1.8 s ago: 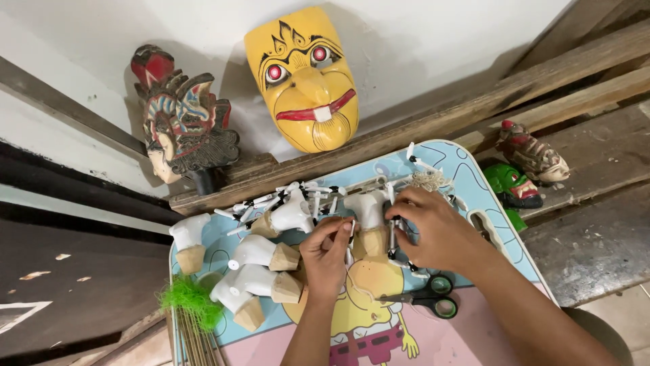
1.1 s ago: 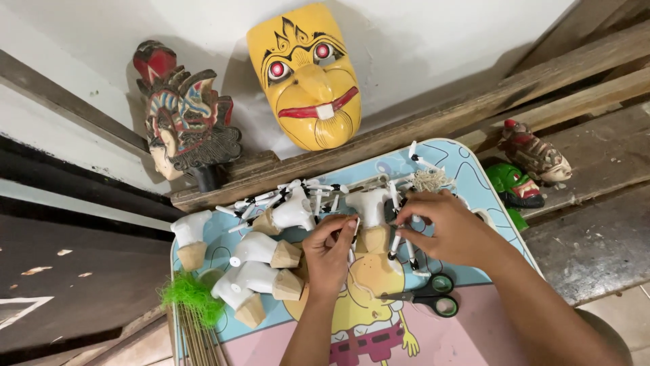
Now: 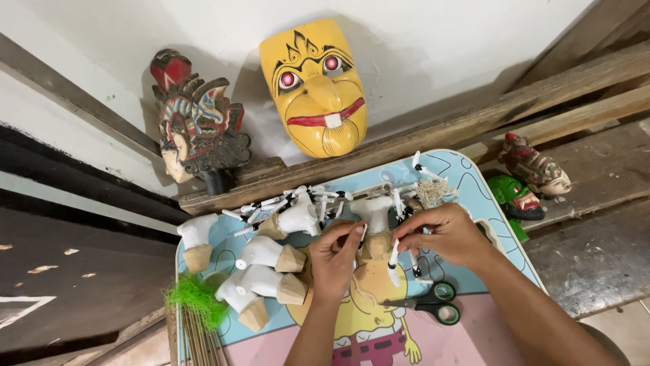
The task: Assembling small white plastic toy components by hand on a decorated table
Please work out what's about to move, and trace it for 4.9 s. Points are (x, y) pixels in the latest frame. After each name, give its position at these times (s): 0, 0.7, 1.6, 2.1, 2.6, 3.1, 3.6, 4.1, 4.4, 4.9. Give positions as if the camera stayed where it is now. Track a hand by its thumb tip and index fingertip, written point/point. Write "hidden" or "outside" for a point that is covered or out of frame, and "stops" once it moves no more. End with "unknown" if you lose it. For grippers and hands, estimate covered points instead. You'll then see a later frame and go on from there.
white puppet forearm piece with black band: (393, 261) (391, 265) (389, 264) (389, 265) (390, 265) (389, 265) (389, 266) (391, 267) (390, 268) (389, 274)
left hand: (363, 228)/(365, 227) (363, 227)/(364, 227) (358, 226)/(362, 226) (360, 227)/(361, 227) (359, 227)/(360, 228) (358, 227)/(359, 226) (358, 228)/(360, 227) (356, 235)/(359, 233) (356, 243)/(360, 239) (359, 250)/(361, 251)
right hand: (397, 253)/(394, 240) (391, 247)/(385, 239) (389, 250)/(382, 238) (389, 250)/(382, 239) (389, 248)/(384, 237) (387, 248)/(383, 235) (389, 250)/(378, 208) (387, 252)/(375, 218) (386, 255)/(376, 226) (384, 260)/(373, 235)

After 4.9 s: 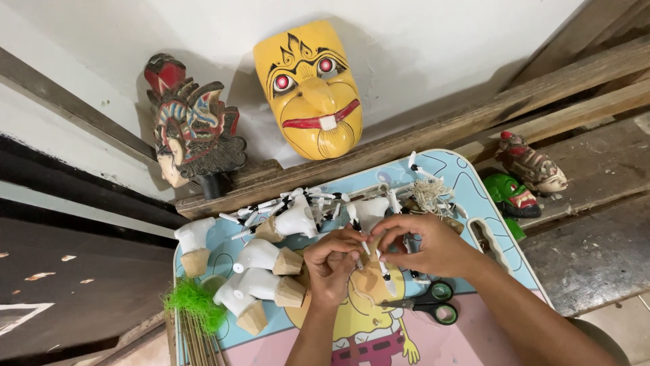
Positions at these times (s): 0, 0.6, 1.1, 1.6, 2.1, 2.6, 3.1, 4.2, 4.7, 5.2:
white puppet upper-arm piece with black band: (359, 230) (360, 230) (358, 228) (359, 227) (362, 229) (365, 230) (368, 232) (363, 225) (364, 224) (350, 259)
white puppet forearm piece with black band: (386, 274) (386, 276) (384, 274) (383, 276) (375, 268) (375, 265) (379, 275) stops
left hand: (356, 251)/(358, 252) (358, 252)/(359, 255) (358, 247)/(361, 248) (356, 239)/(359, 240) (364, 237)/(366, 235) (366, 239)/(369, 237) (368, 238)/(370, 233) (367, 237)/(368, 230) (356, 240)/(362, 218) (355, 254)/(362, 220)
right hand: (381, 261)/(370, 235) (379, 262)/(379, 242) (378, 263)/(379, 247) (379, 261)/(377, 243) (376, 255)/(368, 235) (376, 250)/(371, 233) (376, 249)/(371, 235) (372, 242)/(365, 229) (373, 238)/(367, 230) (377, 238)/(372, 229)

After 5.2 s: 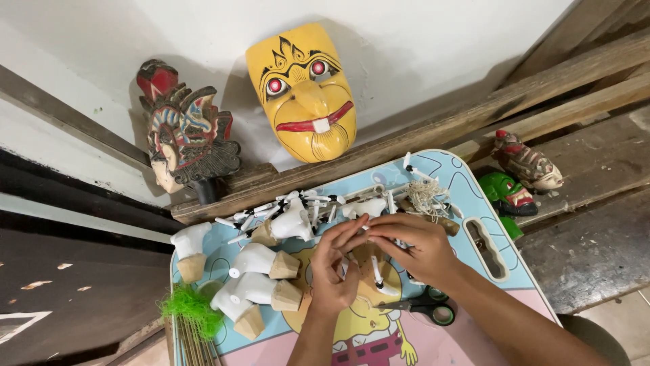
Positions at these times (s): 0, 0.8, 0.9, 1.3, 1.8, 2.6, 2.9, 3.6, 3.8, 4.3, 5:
white puppet upper-arm piece with black band: (345, 262) (358, 269) (358, 269) (362, 267) (373, 259) (352, 254) (348, 242) (360, 238) (361, 239) (366, 243) (366, 242)
white puppet forearm piece with black band: (379, 280) (380, 283) (380, 282) (381, 283) hidden hidden (356, 266) (364, 262) (368, 265) (375, 269) (374, 270)
left hand: (351, 258)/(356, 223) (384, 265)/(371, 256) (386, 265)/(373, 256) (375, 263)/(375, 255) (384, 263)/(376, 258) (363, 248)/(361, 248) (353, 243)/(346, 233) (361, 243)/(356, 231) (363, 245)/(356, 231) (370, 247)/(362, 234) (369, 247)/(362, 234)
right hand: (373, 241)/(367, 232) (404, 208)/(405, 203) (404, 208)/(404, 204) (399, 212)/(401, 205) (396, 214)/(396, 211) (394, 218)/(393, 212) (387, 227)/(381, 220) (378, 229)/(377, 223) (380, 230)/(379, 223) (378, 233)/(378, 229) (375, 234)/(375, 230)

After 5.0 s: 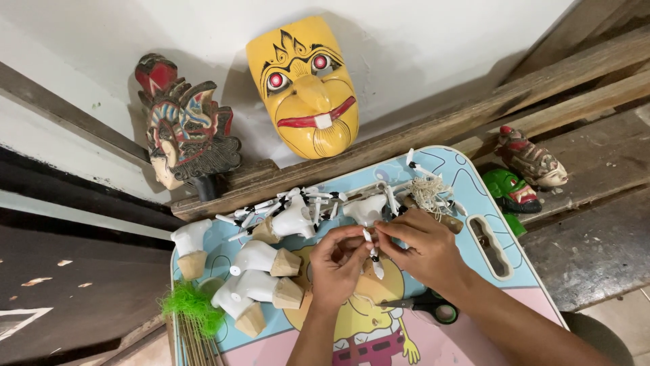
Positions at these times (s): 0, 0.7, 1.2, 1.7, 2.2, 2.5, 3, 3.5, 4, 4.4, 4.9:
white puppet forearm piece with black band: (377, 268) (371, 271) (368, 271) (367, 272) (363, 271) (363, 271) (362, 267) (359, 266) hidden hidden hidden

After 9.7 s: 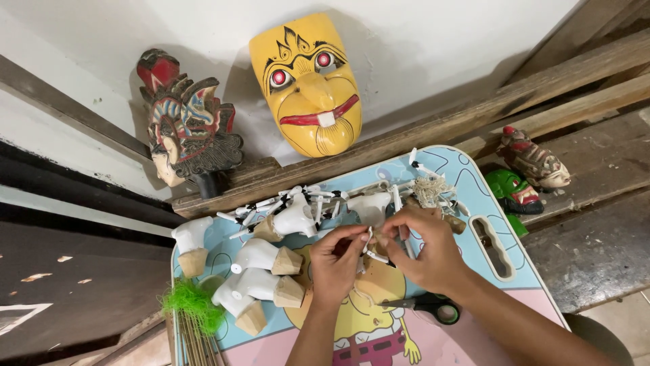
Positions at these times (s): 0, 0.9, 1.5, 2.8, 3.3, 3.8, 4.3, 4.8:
left hand: (367, 236)/(367, 227) (360, 231)/(363, 228) (356, 229)/(357, 224) (348, 229)/(346, 231) (344, 229)/(344, 232) (356, 231)/(351, 224) (374, 239)/(369, 229) (368, 239)/(357, 230)
right hand: (381, 239)/(381, 235) (368, 259)/(375, 254) (377, 239)/(381, 218) (389, 224)/(385, 215) (383, 234)/(383, 221) (386, 231)/(382, 222) (392, 224)/(389, 216) (391, 225)/(390, 218)

